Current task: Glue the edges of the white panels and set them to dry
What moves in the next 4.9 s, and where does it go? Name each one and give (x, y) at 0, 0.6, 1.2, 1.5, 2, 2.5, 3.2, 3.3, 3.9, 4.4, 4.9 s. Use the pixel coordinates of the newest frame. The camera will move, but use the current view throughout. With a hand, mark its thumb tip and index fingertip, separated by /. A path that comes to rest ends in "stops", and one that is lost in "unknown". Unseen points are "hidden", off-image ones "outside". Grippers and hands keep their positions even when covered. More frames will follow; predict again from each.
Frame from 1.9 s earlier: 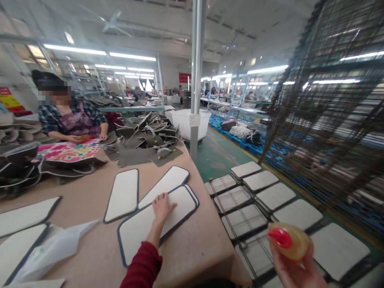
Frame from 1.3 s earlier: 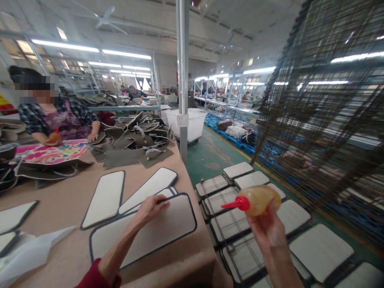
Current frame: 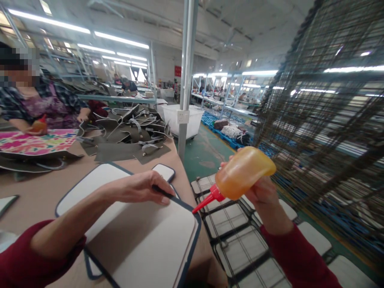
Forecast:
white panel with dark trim: (133, 230) (129, 233) (127, 244) (126, 247) (129, 244) (138, 236) (138, 234) (137, 234) (132, 229) (130, 229) (147, 224)
glue bottle with red nozzle: (242, 173) (252, 181) (258, 182) (262, 183) (259, 185) (257, 188) (256, 192) (256, 193) (256, 198) (258, 198) (249, 195)
left hand: (171, 205)/(174, 207) (170, 201)/(169, 206) (173, 201)/(170, 206) (173, 201)/(170, 206) (172, 199)/(170, 204) (171, 194)/(172, 200) (169, 191)/(172, 194) (169, 191)/(172, 194) (161, 188)/(167, 189) (154, 182)/(159, 181) (158, 185)/(156, 186)
right hand: (256, 176)/(242, 152) (266, 183)/(256, 160) (276, 188)/(264, 166) (279, 190)/(266, 168) (278, 191)/(263, 170) (273, 191)/(258, 172) (273, 197)/(255, 174) (273, 199)/(256, 174) (274, 200)/(256, 177) (272, 203)/(266, 182) (259, 201)/(261, 185)

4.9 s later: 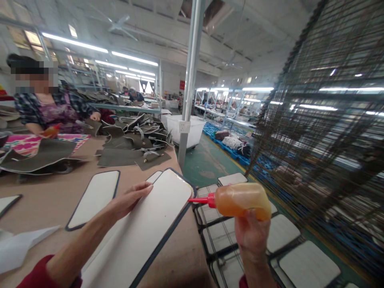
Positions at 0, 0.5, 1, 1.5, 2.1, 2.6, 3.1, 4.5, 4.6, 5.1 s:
white panel with dark trim: (143, 226) (151, 229) (152, 230) (152, 227) (150, 228) (152, 224) (156, 219) (155, 200) (155, 197) (154, 192)
glue bottle with red nozzle: (240, 201) (241, 187) (236, 188) (232, 191) (230, 193) (232, 196) (233, 199) (232, 209) (232, 209) (239, 210)
left hand: (156, 189)/(154, 190) (153, 192)/(149, 197) (153, 194)/(150, 197) (154, 192)/(150, 196) (157, 188)/(152, 192) (159, 184)/(155, 186) (160, 178)/(159, 179) (149, 172)/(155, 169) (148, 171)/(152, 168) (134, 173)/(141, 169)
right hand: (248, 206)/(252, 192) (251, 187)/(247, 177) (242, 189)/(244, 180) (239, 193)/(240, 182) (237, 195)/(237, 184) (240, 198)/(237, 182) (242, 203)/(237, 184) (244, 213)/(236, 193) (243, 213)/(237, 193) (246, 216)/(248, 197)

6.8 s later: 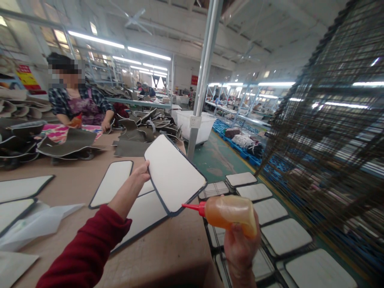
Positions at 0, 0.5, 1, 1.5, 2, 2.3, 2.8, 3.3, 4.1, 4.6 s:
white panel with dark trim: hidden hidden (178, 171) (181, 176) (170, 184) (159, 193) (150, 201) (144, 203) (142, 204) (142, 208)
glue bottle with red nozzle: (229, 214) (229, 198) (199, 190) (201, 190) (198, 196) (229, 189) (245, 170) (246, 175) (248, 182) (251, 187)
right hand: (235, 219)/(245, 206) (239, 197)/(229, 190) (209, 187)/(201, 183) (211, 185)/(203, 182) (210, 192)/(200, 192) (241, 187)/(232, 181) (255, 171)/(252, 158) (258, 176)/(250, 158) (260, 185)/(254, 165) (260, 192)/(262, 173)

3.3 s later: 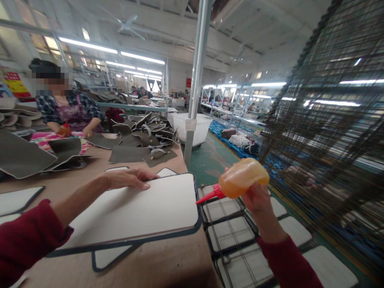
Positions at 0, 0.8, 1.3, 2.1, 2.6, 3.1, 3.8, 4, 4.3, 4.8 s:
white panel with dark trim: (138, 213) (136, 214) (136, 218) (154, 217) (156, 218) (157, 219) (160, 211) (161, 210) (166, 206) (168, 199)
glue bottle with red nozzle: (242, 178) (244, 185) (247, 190) (243, 191) (239, 193) (234, 193) (231, 197) (231, 197) (231, 199) (230, 201)
left hand: (151, 190)/(163, 186) (147, 190)/(159, 186) (147, 190)/(158, 186) (155, 197)/(158, 189) (155, 198)/(155, 189) (155, 197)/(157, 189) (159, 192)/(160, 184) (161, 190)/(162, 182) (162, 186)/(164, 178) (164, 180)/(166, 176)
right hand: (253, 179)/(245, 161) (256, 189)/(249, 168) (256, 195)/(258, 175) (248, 194)/(254, 182) (243, 196)/(251, 182) (241, 197)/(244, 184) (238, 199)/(240, 182) (237, 200)/(240, 181) (238, 203)/(240, 180) (238, 207)/(238, 186)

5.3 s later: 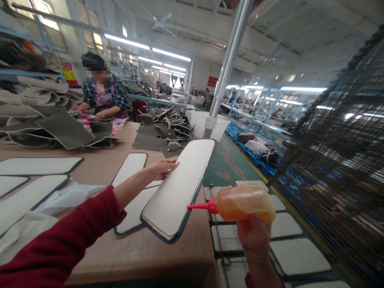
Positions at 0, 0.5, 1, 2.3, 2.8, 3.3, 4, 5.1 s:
white panel with dark trim: (184, 180) (181, 175) (184, 179) (178, 191) (176, 198) (177, 200) (175, 200) (176, 193)
glue bottle with red nozzle: (243, 203) (236, 207) (243, 174) (277, 201) (300, 208) (287, 197) (287, 194) (255, 202)
left hand: (184, 164)/(184, 161) (182, 160)/(180, 159) (186, 162)/(181, 161) (171, 183)/(179, 169) (167, 188)/(175, 176) (168, 190)/(176, 179) (167, 189)/(175, 179) (172, 184)/(176, 171)
right hand: (253, 209)/(253, 190) (244, 212)/(245, 190) (252, 175)/(252, 167) (299, 203)/(284, 191) (318, 212)/(310, 203) (301, 201)/(298, 192) (299, 202)/(300, 191) (273, 206)/(267, 190)

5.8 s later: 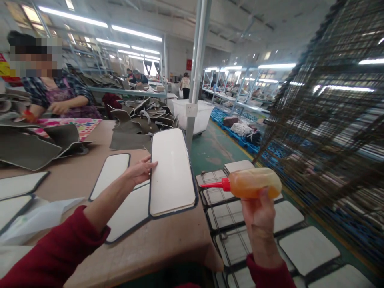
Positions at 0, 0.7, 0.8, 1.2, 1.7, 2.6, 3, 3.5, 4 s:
white panel with dark trim: (171, 169) (165, 161) (164, 159) (161, 155) (163, 156) (169, 157) (185, 176) (185, 177) (182, 177)
glue bottle with red nozzle: (253, 184) (240, 187) (242, 186) (244, 197) (242, 204) (241, 183) (231, 152) (221, 174) (213, 179)
right hand: (265, 185)/(260, 175) (246, 187)/(248, 178) (249, 188)/(252, 179) (252, 198)/(255, 190) (244, 207)/(258, 196) (248, 185)/(246, 174) (236, 152)/(242, 144) (225, 178)/(234, 163) (216, 179)/(228, 165)

